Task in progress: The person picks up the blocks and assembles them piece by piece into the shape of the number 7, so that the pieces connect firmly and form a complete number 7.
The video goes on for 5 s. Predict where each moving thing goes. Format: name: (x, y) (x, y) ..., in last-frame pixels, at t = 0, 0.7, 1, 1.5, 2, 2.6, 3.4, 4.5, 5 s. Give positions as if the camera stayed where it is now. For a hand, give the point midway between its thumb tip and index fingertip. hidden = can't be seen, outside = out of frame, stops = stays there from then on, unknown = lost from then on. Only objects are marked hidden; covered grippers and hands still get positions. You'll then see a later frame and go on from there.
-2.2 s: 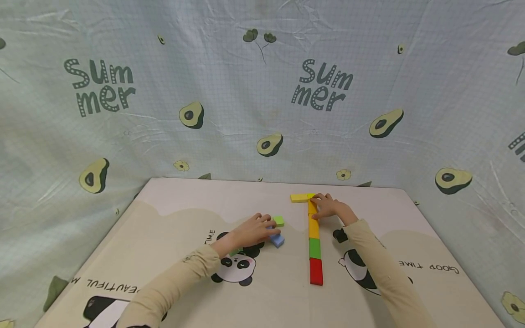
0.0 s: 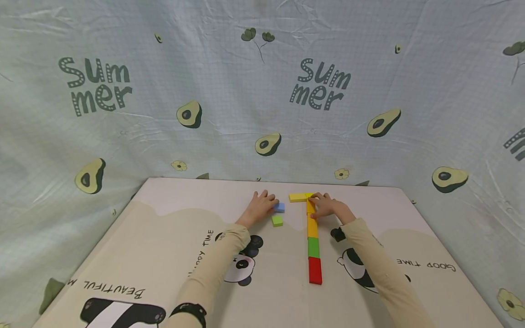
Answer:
blue rectangular block: (277, 208) (277, 208) (277, 208) (277, 208) (278, 206) (279, 200) stops

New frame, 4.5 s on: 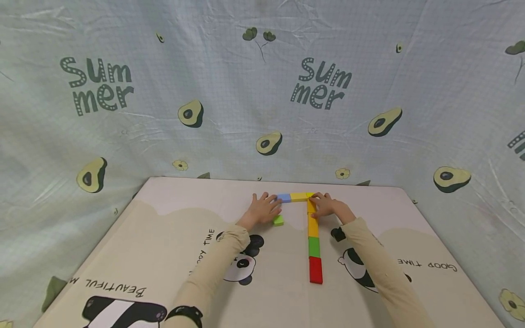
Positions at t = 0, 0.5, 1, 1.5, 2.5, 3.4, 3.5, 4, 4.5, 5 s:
small light green block: (278, 220) (278, 220) (278, 220) (278, 220) (279, 221) (280, 221) (279, 221) (271, 214) (264, 205) (267, 200)
left hand: (278, 205) (278, 210) (273, 219) (275, 223) (277, 223) (277, 221) (276, 221) (268, 213) (262, 204) (264, 199)

